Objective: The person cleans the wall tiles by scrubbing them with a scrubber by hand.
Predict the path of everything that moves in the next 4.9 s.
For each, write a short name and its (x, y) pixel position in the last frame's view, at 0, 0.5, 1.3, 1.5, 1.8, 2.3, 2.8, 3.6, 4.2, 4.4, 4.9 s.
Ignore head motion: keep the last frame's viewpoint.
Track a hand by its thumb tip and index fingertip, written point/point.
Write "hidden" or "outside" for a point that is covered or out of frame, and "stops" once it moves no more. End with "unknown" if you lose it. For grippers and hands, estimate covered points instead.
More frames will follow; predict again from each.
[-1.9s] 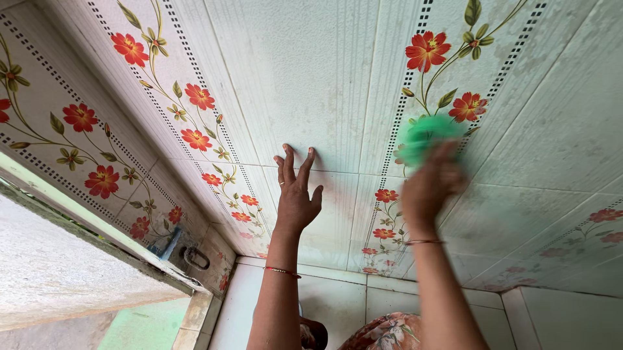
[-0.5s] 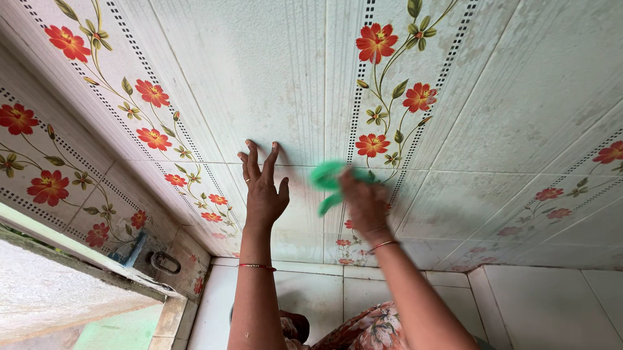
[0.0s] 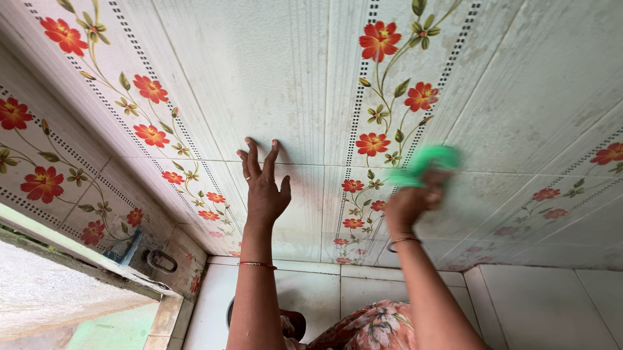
green mesh scrubber: (426, 165) (420, 170) (342, 182) (457, 167) (406, 166) (370, 165) (420, 164) (452, 173) (363, 177) (413, 167) (319, 195)
left hand: (287, 181)/(278, 143) (287, 182)/(278, 144) (288, 184)/(277, 146) (290, 183)/(280, 144) (289, 183)/(278, 144) (285, 183)/(275, 144) (287, 182)/(276, 144) (288, 183)/(279, 144) (287, 182)/(277, 143) (286, 182)/(277, 142) (273, 192)/(264, 160)
right hand: (407, 190)/(433, 169) (418, 185)/(427, 161) (363, 192)/(350, 169) (435, 180)/(473, 164) (401, 191)/(425, 162) (388, 180)/(385, 154) (409, 193)/(434, 162) (425, 192)/(474, 178) (379, 188)/(373, 163) (406, 192)/(440, 161) (337, 198)/(316, 188)

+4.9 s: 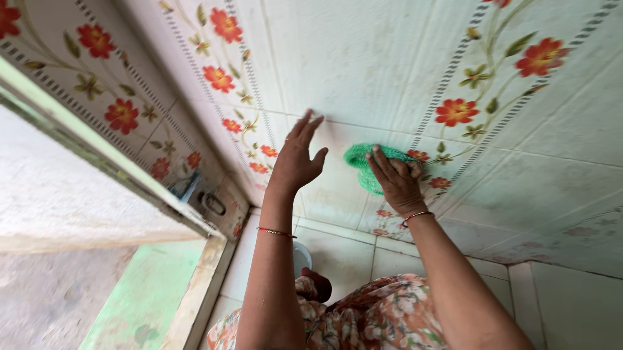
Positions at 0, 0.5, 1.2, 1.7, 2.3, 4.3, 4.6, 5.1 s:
green mesh scrubber: (372, 163) (331, 209) (295, 272) (322, 264) (347, 243) outside outside (475, 105)
grey plastic mug: (300, 260) (300, 260) (300, 260) (317, 253) (349, 270) stops
left hand: (326, 153)/(321, 117) (287, 179)/(271, 155) (282, 182)/(264, 153) (291, 183)/(272, 153) (331, 163)/(309, 121) (311, 160)/(299, 159) (314, 160)/(307, 156) (319, 163)/(310, 157)
right hand: (391, 170)/(370, 156) (334, 215)/(320, 209) (298, 281)/(303, 278) (337, 275)/(335, 265) (349, 239)/(349, 236) outside unknown

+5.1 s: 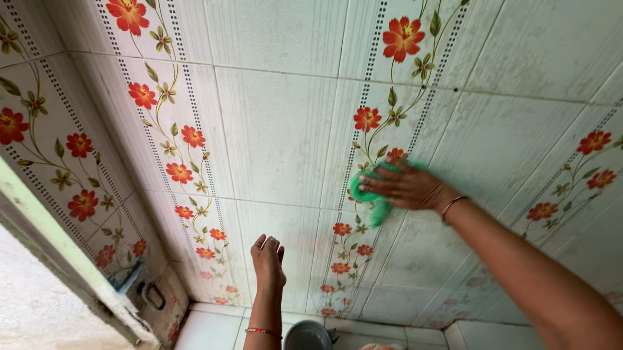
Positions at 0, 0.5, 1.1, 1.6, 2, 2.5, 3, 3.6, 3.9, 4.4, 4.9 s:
green mesh scrubber: (378, 189) (411, 188) (448, 187) (433, 71) (219, 194) (382, 261) (422, 96) (331, 247) (429, 174) (305, 179) (331, 213)
left hand: (272, 240)/(264, 236) (274, 237)/(268, 234) (244, 242)/(238, 239) (235, 243)/(230, 239) (225, 244)/(221, 241) (223, 242)/(218, 238) (252, 238)/(249, 233) (255, 237)/(251, 233) (249, 237)/(245, 233) (260, 242)/(254, 238) (347, 238)/(316, 218)

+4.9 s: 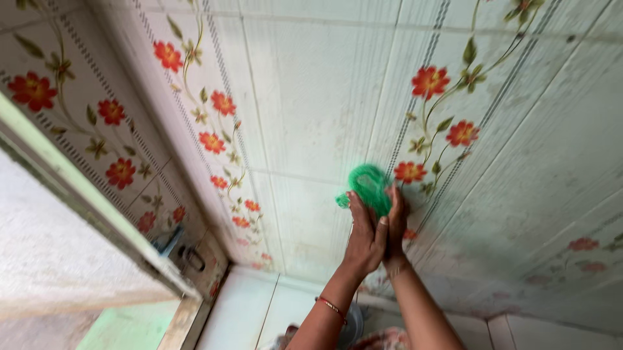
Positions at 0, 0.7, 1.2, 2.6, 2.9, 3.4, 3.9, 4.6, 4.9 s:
green mesh scrubber: (369, 190) (313, 142) (290, 160) (198, 181) (230, 212) (380, 176) (219, 183) (414, 172) (254, 122)
left hand: (384, 218)/(353, 193) (339, 156)/(320, 136) (325, 166)/(302, 156) (209, 172)/(193, 172) (217, 202)/(222, 207) (381, 191)/(388, 168) (228, 170)/(208, 175) (406, 187)/(422, 167) (290, 143)/(268, 121)
right hand: (375, 209)/(394, 186) (421, 206)/(452, 191) (402, 204)/(443, 191) (376, 216)/(437, 198) (374, 215)/(438, 199) (374, 214)/(436, 198) (373, 218)/(429, 198) stops

